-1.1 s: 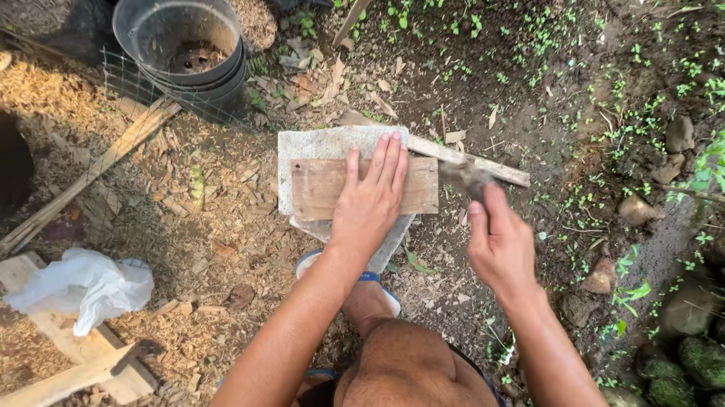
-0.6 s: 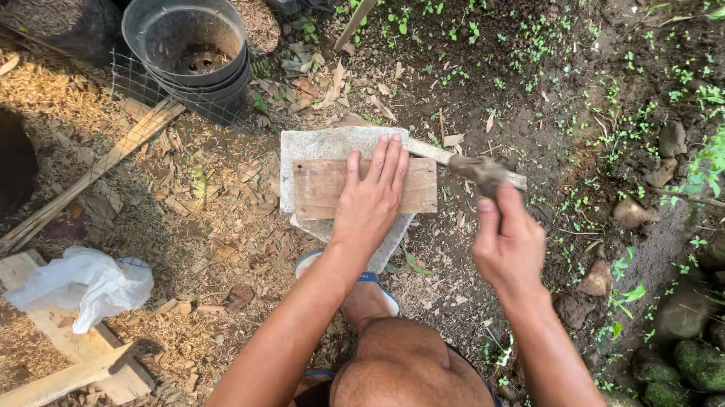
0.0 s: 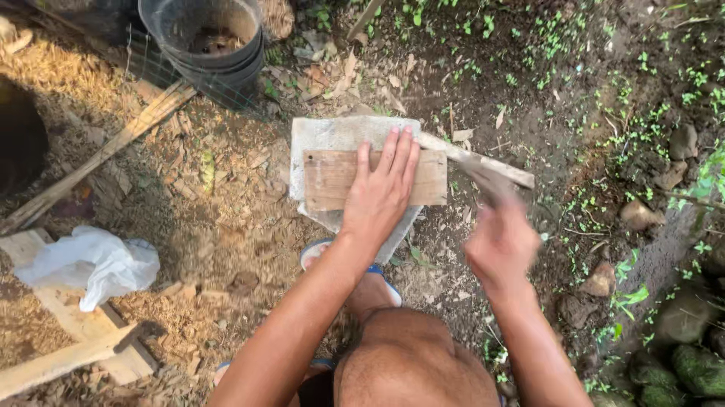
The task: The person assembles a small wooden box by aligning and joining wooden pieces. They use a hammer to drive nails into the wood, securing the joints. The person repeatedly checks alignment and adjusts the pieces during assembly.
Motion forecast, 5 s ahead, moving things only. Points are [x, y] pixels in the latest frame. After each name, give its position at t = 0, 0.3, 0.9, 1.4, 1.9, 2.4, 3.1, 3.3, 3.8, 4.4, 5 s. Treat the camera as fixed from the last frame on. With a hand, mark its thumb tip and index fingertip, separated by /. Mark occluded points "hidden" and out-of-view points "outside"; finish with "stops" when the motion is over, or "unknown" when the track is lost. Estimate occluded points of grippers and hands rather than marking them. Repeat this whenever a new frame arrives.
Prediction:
short brown wooden board: [375, 179] [377, 177] [377, 172] [374, 175] [374, 176] [374, 174] [377, 174] [388, 154] [205, 250] [154, 225] [110, 262]
claw hammer: [494, 189] [534, 194] [532, 168] [483, 210] [541, 239] [541, 235] [464, 225] [460, 230] [367, 231] [354, 259] [320, 327]
left hand: [403, 180]/[412, 136] [402, 177]/[413, 136] [406, 171]/[413, 131] [401, 176]/[413, 135] [400, 175]/[410, 135] [398, 175]/[410, 136] [408, 182]/[411, 131] [383, 186]/[385, 124] [212, 223]/[243, 193] [187, 258]/[129, 187] [151, 294]/[59, 216]
right hand: [502, 200]/[502, 174] [512, 196]/[519, 169] [514, 191]/[519, 171] [486, 232]/[487, 218] [517, 239]/[512, 223] [507, 240]/[508, 230] [467, 232]/[463, 238] [450, 232]/[456, 233] [371, 233]/[380, 217] [186, 267]/[204, 269] [223, 258]/[249, 281]

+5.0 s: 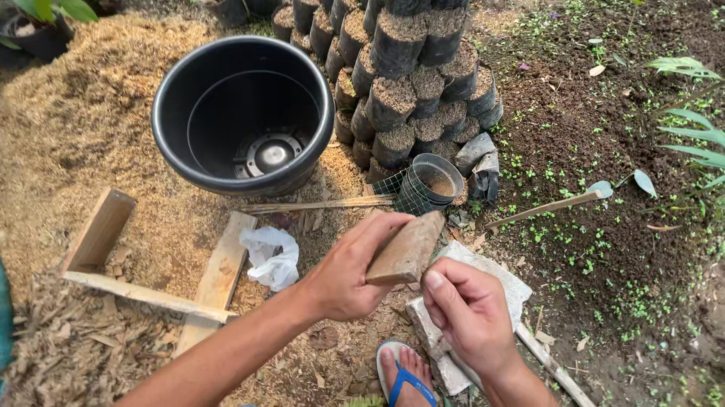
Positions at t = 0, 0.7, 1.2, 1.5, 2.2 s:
short brown wooden board: [406, 249] [418, 248] [426, 251] [419, 242] [432, 253]
left hand: [402, 273]/[411, 222] [412, 266]/[420, 217] [421, 273]/[428, 222] [422, 267]/[422, 216] [436, 280]/[436, 225]
right hand: [430, 283]/[428, 305] [451, 273]/[443, 298] [460, 274]/[450, 301] [456, 263]/[453, 288] [463, 278]/[459, 304]

